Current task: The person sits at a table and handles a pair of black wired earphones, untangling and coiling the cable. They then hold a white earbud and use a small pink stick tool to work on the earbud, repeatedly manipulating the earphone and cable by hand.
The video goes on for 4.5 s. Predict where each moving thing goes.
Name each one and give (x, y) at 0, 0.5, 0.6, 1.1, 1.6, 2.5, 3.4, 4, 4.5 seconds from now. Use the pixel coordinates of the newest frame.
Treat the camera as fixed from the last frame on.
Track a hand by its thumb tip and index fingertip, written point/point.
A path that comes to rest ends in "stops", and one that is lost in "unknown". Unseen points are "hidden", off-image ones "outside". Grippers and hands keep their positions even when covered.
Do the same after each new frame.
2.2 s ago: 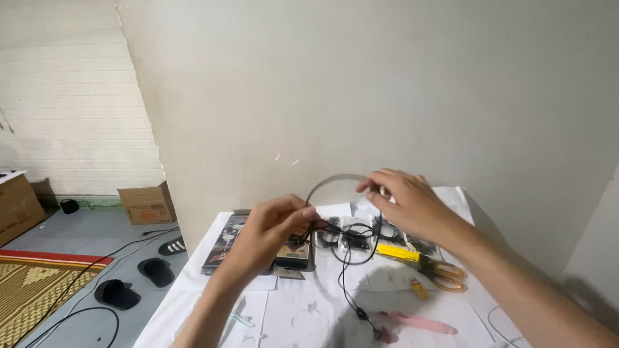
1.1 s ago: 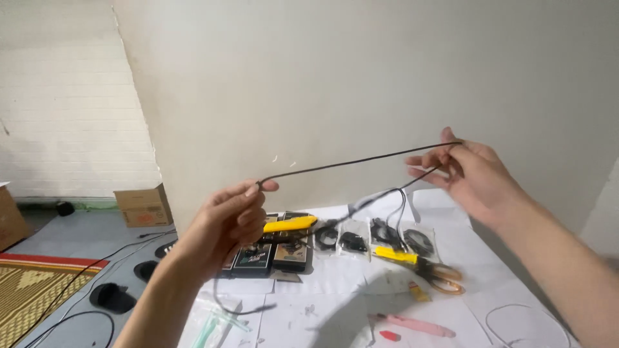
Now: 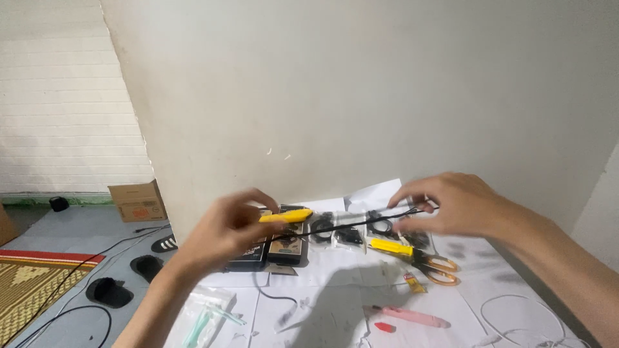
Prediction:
black wired earphones: (343, 226) (349, 204) (334, 176) (343, 169) (342, 194) (316, 195) (310, 200) (338, 182) (338, 142)
left hand: (285, 226)/(281, 215) (287, 223)/(289, 241) (274, 191)/(281, 211) (342, 172)/(361, 175) (345, 172)/(355, 181) (314, 146)/(327, 112) (270, 171)/(276, 188) (324, 144)/(337, 172) (246, 160)/(272, 151)
right hand: (394, 225)/(394, 207) (395, 208)/(398, 228) (385, 190)/(381, 212) (338, 198)/(321, 195) (353, 224)/(339, 210) (313, 237)/(298, 254) (402, 196)/(382, 191) (344, 187)/(330, 197) (441, 146)/(438, 169)

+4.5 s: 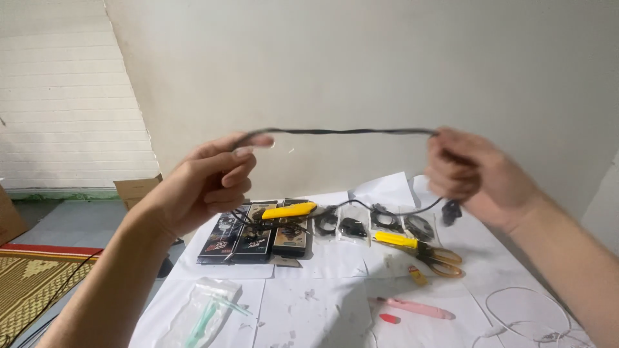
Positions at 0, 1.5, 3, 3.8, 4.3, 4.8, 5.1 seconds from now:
black wired earphones: (339, 132) (328, 191) (332, 219) (310, 248) (335, 215) (460, 208) (477, 245)
left hand: (247, 152)/(274, 143) (228, 192)/(250, 200) (302, 215)/(304, 240) (285, 189)/(282, 215) (341, 203)/(336, 215) (447, 185)/(451, 200) (466, 228)/(455, 225)
right hand: (443, 136)/(439, 159) (435, 203)/(423, 211) (355, 225)/(344, 233) (346, 234)/(325, 215) (349, 247)/(339, 218) (453, 225)/(441, 216) (478, 258)/(479, 249)

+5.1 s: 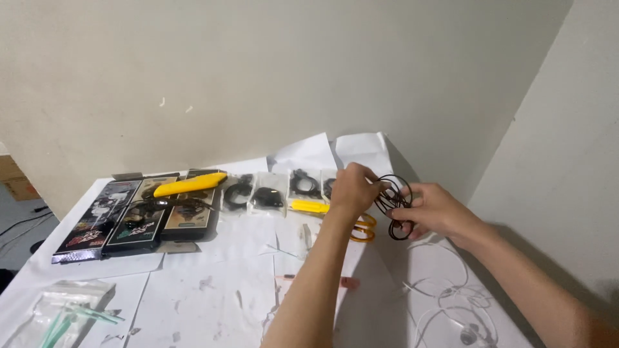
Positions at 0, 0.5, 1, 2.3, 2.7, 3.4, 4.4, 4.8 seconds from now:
black wired earphones: (394, 203) (388, 215) (375, 222) stops
white wired earphones: (450, 300) (450, 300) (450, 300) (219, 224) (135, 231) (289, 154) (167, 237) (190, 243)
left hand: (384, 186)/(374, 184) (376, 201)/(371, 187) (365, 186)/(363, 163) (122, 207)/(159, 225) (33, 184)/(58, 201) (204, 205)/(214, 172) (124, 213)/(145, 211) (184, 274)/(189, 193)
right hand: (394, 217)/(395, 207) (390, 226)/(411, 211) (485, 310)/(470, 278) (284, 190)/(281, 209) (345, 154)/(336, 180) (309, 84)/(304, 150) (289, 272)/(282, 264) (277, 272)/(282, 272)

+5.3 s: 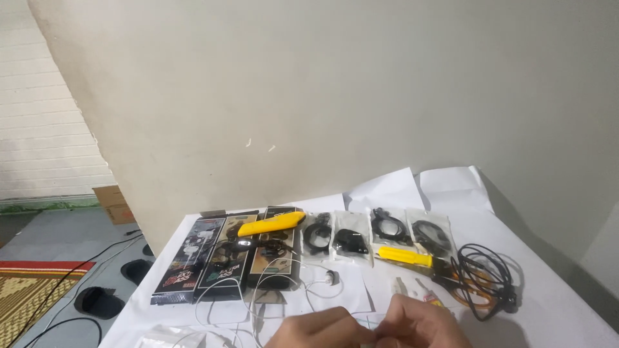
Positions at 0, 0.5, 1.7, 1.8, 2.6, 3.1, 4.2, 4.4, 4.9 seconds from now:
white wired earphones: (290, 295) (274, 299) (199, 324) (213, 313) (276, 329) (279, 335) outside outside outside
small gray ear tip: hidden hidden hidden hidden hidden (367, 336) (380, 344) (387, 338) (387, 332)
left hand: (372, 341)/outside (360, 343)/(346, 340) (296, 317)/(304, 307) (317, 327)/(319, 323) (289, 319)/(287, 317) (304, 329)/(314, 320) (296, 320)/(307, 287) (294, 336)/(298, 325) outside/(304, 335)
right hand: (378, 337)/(384, 339) outside/(391, 344) (325, 322)/(326, 314) (338, 329)/(332, 327) (368, 337)/(371, 342) (381, 340)/(371, 326) (391, 340)/(387, 330) (394, 332)/(393, 330) (398, 338)/(391, 324)

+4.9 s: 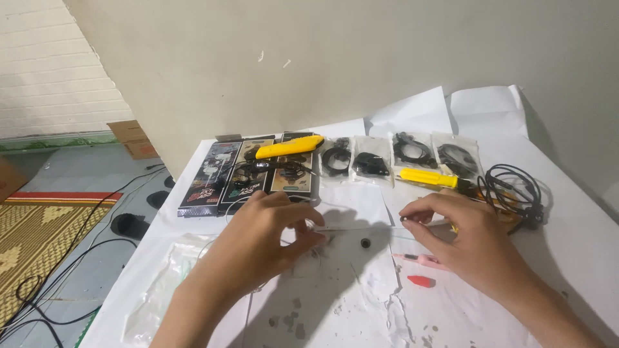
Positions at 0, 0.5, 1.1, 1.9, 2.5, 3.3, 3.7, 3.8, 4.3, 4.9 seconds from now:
white wired earphones: (300, 246) (297, 256) (292, 255) (292, 255) (298, 251) (280, 226) (281, 228) (278, 228) (269, 232) (260, 235)
pink stick tool: (429, 261) (429, 261) (429, 261) (429, 261) (429, 261) (399, 239) (407, 244) (404, 241) (401, 254) (399, 248)
small gray ear tip: (403, 219) (409, 224) (407, 218) (409, 246) (400, 231) (400, 231) (400, 231) (400, 231) hidden hidden
left hand: (319, 239)/(323, 226) (309, 258)/(309, 252) (293, 203)/(296, 179) (287, 217)/(288, 207) (306, 251)/(309, 236) (380, 265)/(380, 231) (384, 265)/(395, 238) (381, 264)/(387, 240) (372, 257)/(374, 238) (361, 260)/(356, 243)
right hand: (411, 232)/(405, 221) (412, 224)/(416, 228) (412, 229)/(408, 219) (415, 255)/(418, 255) (414, 216)/(410, 213) (398, 265)/(404, 261) (402, 264)/(412, 269) (402, 264)/(414, 264) (388, 277)/(397, 261) (391, 272)/(394, 262)

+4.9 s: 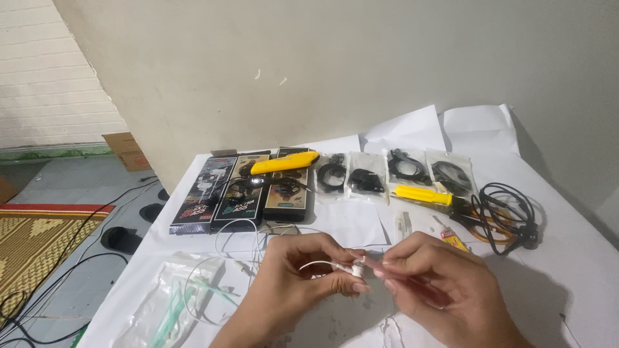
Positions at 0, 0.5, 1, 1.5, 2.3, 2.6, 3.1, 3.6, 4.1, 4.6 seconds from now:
white wired earphones: (256, 261) (260, 263) (260, 261) (262, 262) (262, 263) (257, 266) (242, 275) (246, 269) (254, 269) (257, 268)
pink stick tool: (401, 279) (403, 292) (402, 279) (406, 288) (409, 284) (405, 293) (405, 281) (402, 289) (410, 286) (406, 288)

